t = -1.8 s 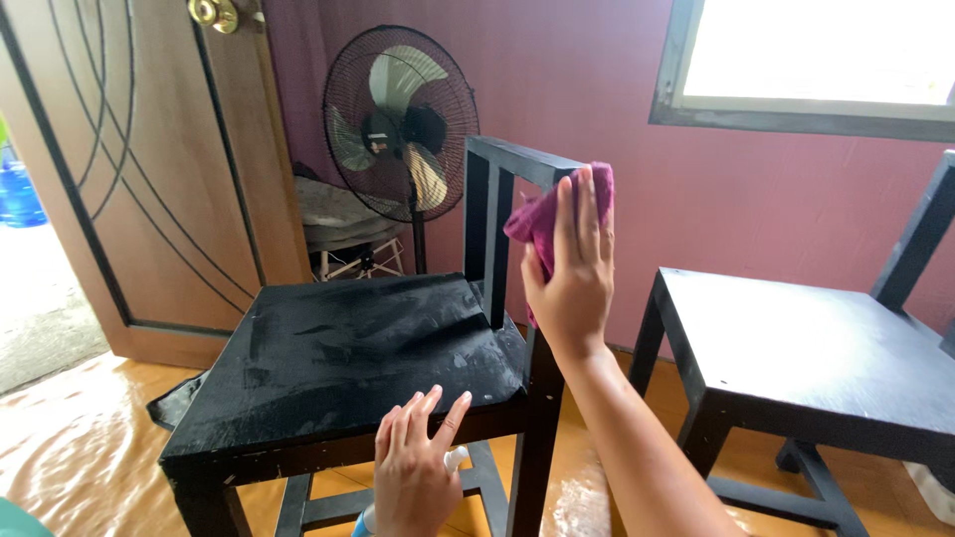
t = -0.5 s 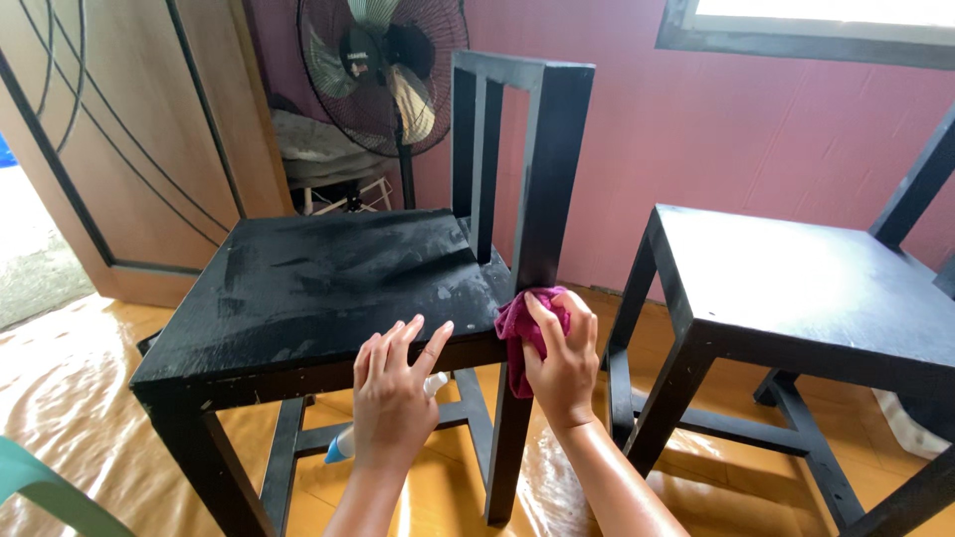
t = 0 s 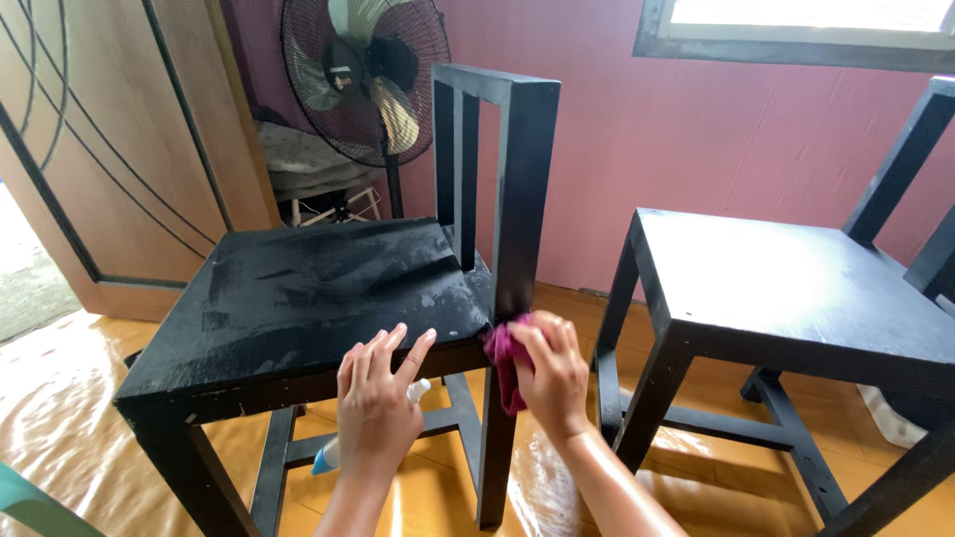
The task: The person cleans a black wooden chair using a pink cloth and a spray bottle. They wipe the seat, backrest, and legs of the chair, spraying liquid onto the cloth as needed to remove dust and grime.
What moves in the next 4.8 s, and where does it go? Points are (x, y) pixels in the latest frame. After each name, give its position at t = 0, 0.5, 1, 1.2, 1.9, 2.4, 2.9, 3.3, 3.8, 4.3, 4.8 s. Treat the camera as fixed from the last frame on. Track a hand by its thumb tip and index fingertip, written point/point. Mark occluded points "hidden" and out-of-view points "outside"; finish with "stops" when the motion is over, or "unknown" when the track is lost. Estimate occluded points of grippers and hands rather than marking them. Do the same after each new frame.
pink cloth: (507, 358) (504, 403) (503, 408) (500, 401) (505, 381) (500, 428) (506, 420) (498, 427) (487, 404) (475, 396) (484, 420)
small white spray bottle with blue base: (367, 430) (369, 429) (374, 424) (372, 420) (377, 422) (372, 440) (385, 466) (457, 431) (439, 438) (433, 444) (434, 454)
left hand: (401, 382)/(427, 332) (405, 385)/(430, 335) (404, 380)/(433, 333) (414, 374)/(433, 331) (415, 373)/(436, 332) (419, 388)/(438, 339) (419, 419)/(437, 385) (455, 428)/(466, 394) (452, 435)/(462, 399) (439, 434)/(453, 401) (439, 420)/(448, 395)
right hand: (514, 344)/(515, 331) (510, 385)/(513, 374) (501, 412)/(502, 386) (503, 385)/(509, 370) (516, 371)/(520, 363) (509, 408)/(511, 402) (511, 393)/(517, 388) (503, 419)/(510, 403) (488, 414)/(485, 389) (480, 410)/(485, 366) (490, 407)/(492, 364)

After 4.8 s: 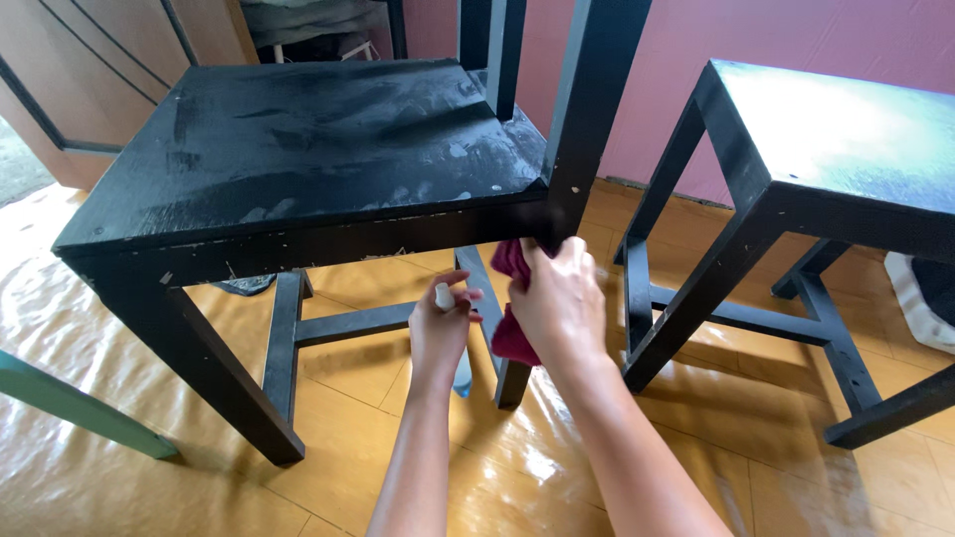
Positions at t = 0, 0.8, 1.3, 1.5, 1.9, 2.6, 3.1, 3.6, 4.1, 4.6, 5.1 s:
pink cloth: (513, 301) (541, 327) (529, 344) (554, 303) (526, 371) (523, 369) (522, 364) (540, 404) (530, 409) (551, 364) (521, 419)
small white spray bottle with blue base: (454, 337) (464, 339) (499, 316) (499, 316) (497, 342) (478, 388) (469, 409) (516, 415) (507, 403) (522, 380) (489, 402)
left hand: (459, 302)/(469, 276) (483, 289)/(486, 283) (510, 316)/(525, 267) (511, 322)/(526, 268) (506, 348)/(521, 292) (497, 345)/(474, 335) (474, 342)/(476, 354) (518, 336)/(534, 365) (519, 350)/(519, 397) (543, 360)/(533, 395) (514, 380)/(502, 411)
right hand: (521, 287)/(525, 239) (562, 307)/(552, 292) (549, 311)/(552, 286) (567, 272)/(563, 247) (545, 343)/(548, 326) (545, 340)/(550, 326) (544, 335)/(547, 324) (545, 367)/(539, 362) (539, 377)/(542, 361) (554, 346)/(551, 336) (530, 384)/(530, 375)

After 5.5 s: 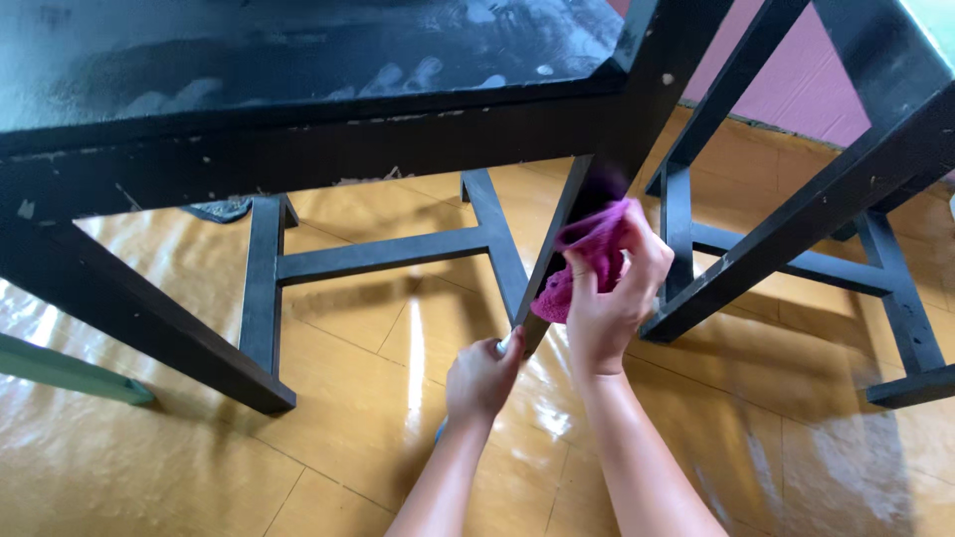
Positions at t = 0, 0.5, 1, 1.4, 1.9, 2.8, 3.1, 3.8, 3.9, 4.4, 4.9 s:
pink cloth: (585, 260) (555, 325) (571, 290) (545, 329) (544, 358) (597, 374) (538, 402) (536, 420) (530, 424) (503, 402) (501, 390)
small white spray bottle with blue base: (495, 358) (496, 350) (470, 325) (458, 341) (462, 353) (496, 331) (501, 325) (520, 306) (522, 302) (516, 307) (510, 313)
left hand: (524, 330)/(508, 364) (517, 326)/(502, 360) (482, 300)/(488, 346) (470, 314)/(475, 361) (478, 325)/(482, 371) (512, 312)/(512, 310) (531, 324)/(514, 298) (542, 313)/(532, 300) (540, 308)/(526, 312) (538, 317)/(524, 313) (535, 324)/(527, 317)
right hand: (570, 247)/(620, 218) (537, 339)/(519, 316) (529, 303)/(520, 265) (518, 356)/(500, 316) (508, 374)/(499, 341) (563, 377)/(553, 363) (556, 378)/(548, 365) (514, 354)/(532, 356) (487, 366)/(511, 371) (522, 377)/(520, 364) (511, 369)/(522, 347)

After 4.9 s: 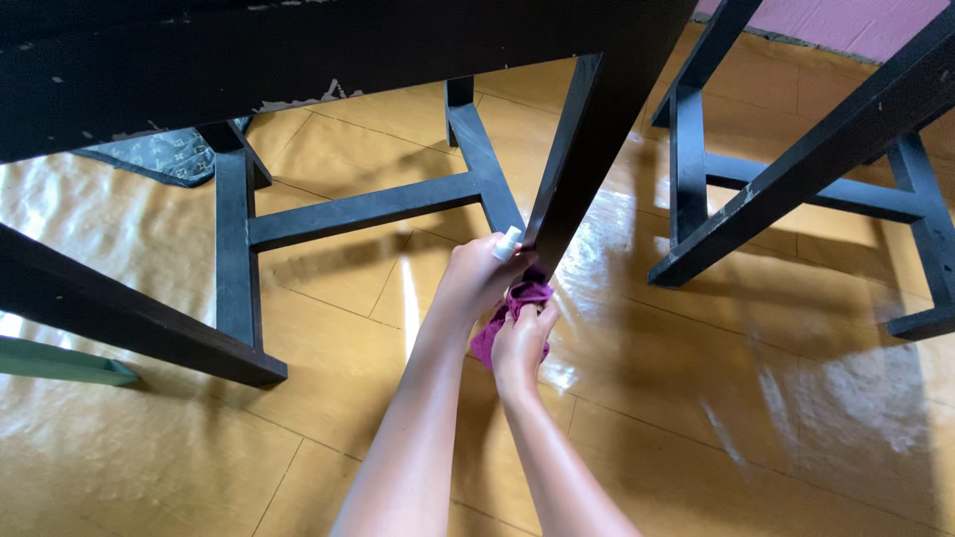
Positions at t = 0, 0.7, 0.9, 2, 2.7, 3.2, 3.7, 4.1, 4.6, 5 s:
pink cloth: (501, 325) (566, 202) (534, 282) (543, 286) (543, 283) (559, 203) (546, 242) (579, 125) (569, 205) (697, 150)
small white spray bottle with blue base: (506, 246) (515, 213) (509, 212) (489, 237) (455, 237) (445, 228) (461, 202) (431, 209) (411, 250) (408, 251)
left hand: (534, 256)/(525, 249) (533, 221)/(528, 163) (539, 208)/(527, 170) (513, 238)/(508, 218) (470, 244)/(468, 215) (463, 235)/(459, 204) (485, 202)/(477, 161) (452, 218)/(450, 172) (428, 191)/(433, 141) (423, 192)/(432, 145)
right hand: (511, 304)/(523, 280) (572, 203)/(601, 159) (551, 267)/(550, 241) (551, 239)/(534, 217) (509, 234)/(496, 242) (526, 141)/(514, 151) (515, 148)/(504, 167) outside (601, 96)/(616, 36) (540, 111)/(505, 22)

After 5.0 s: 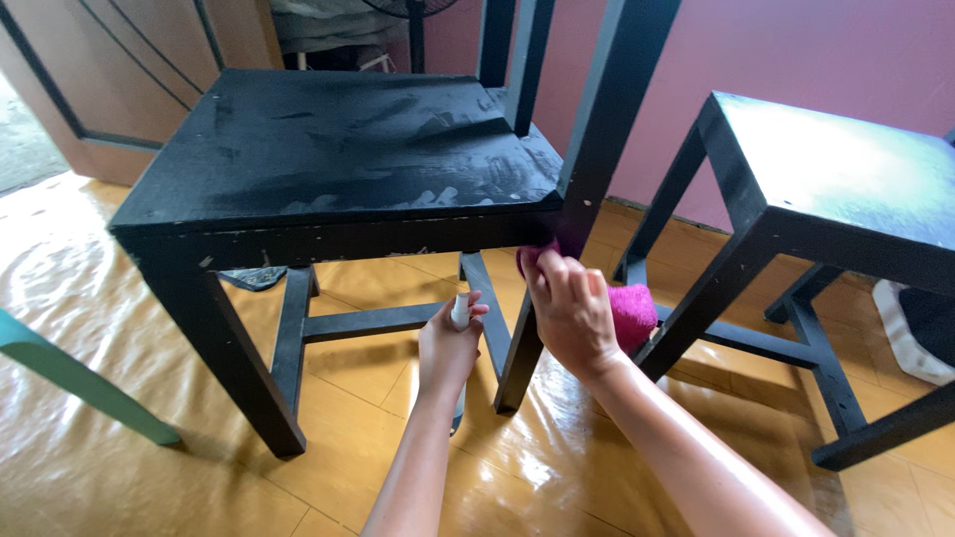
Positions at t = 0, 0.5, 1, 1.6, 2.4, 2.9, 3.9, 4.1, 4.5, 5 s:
pink cloth: (612, 306) (528, 431) (488, 401) (556, 275) (382, 239) (278, 252) (384, 295) (312, 297) (359, 296) (486, 276)
small white spray bottle with blue base: (458, 352) (444, 329) (430, 414) (391, 270) (147, 305) (119, 306) (146, 308) (156, 309) (268, 304) (270, 295)
left hand: (474, 318)/(479, 295) (462, 332)/(461, 325) (489, 377)/(479, 384) (413, 270)/(416, 268) (140, 250)/(147, 199) (116, 261)/(148, 215) (138, 265)/(159, 212) (148, 259)/(161, 210) (270, 262)/(280, 211) (269, 254)/(289, 206)
right hand: (540, 283)/(527, 246) (503, 373)/(507, 362) (494, 333)/(502, 334) (541, 283)/(575, 260) (343, 264)/(377, 216) (280, 301)/(268, 239) (402, 286)/(405, 262) (329, 293)/(347, 280) (377, 288)/(382, 265) (504, 273)/(508, 236)

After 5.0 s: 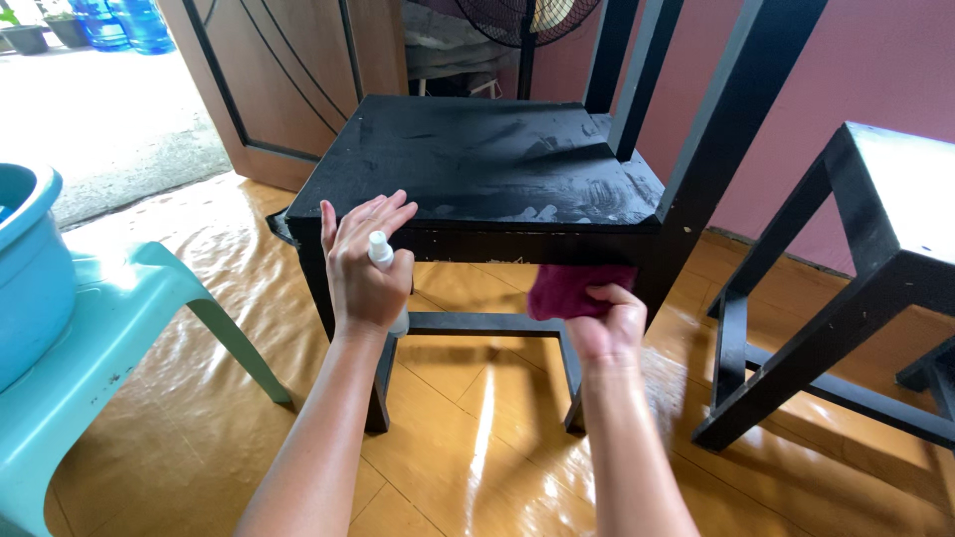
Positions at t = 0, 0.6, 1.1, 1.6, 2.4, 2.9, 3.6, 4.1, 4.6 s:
pink cloth: (576, 291) (572, 286) (435, 289) (363, 291) (345, 236) (345, 259) (360, 341) (351, 325) (357, 320)
small white spray bottle with blue base: (389, 283) (382, 287) (288, 297) (288, 316) (307, 336) (304, 345) (288, 361) (298, 359) (296, 345)
left hand: (393, 249)/(413, 211) (387, 253)/(407, 212) (298, 257)/(313, 201) (296, 284)/(316, 208) (323, 297)/(324, 247) (307, 308)/(331, 268) (294, 328)/(313, 310) (317, 325)/(333, 294) (334, 304)/(340, 290)
right hand: (595, 290)/(603, 255) (596, 289)/(614, 250) (444, 288)/(450, 264) (352, 308)/(371, 281) (341, 278)/(332, 219) (348, 298)/(317, 266) (346, 368)/(321, 343) (344, 356)/(318, 330) (348, 355)/(321, 328)

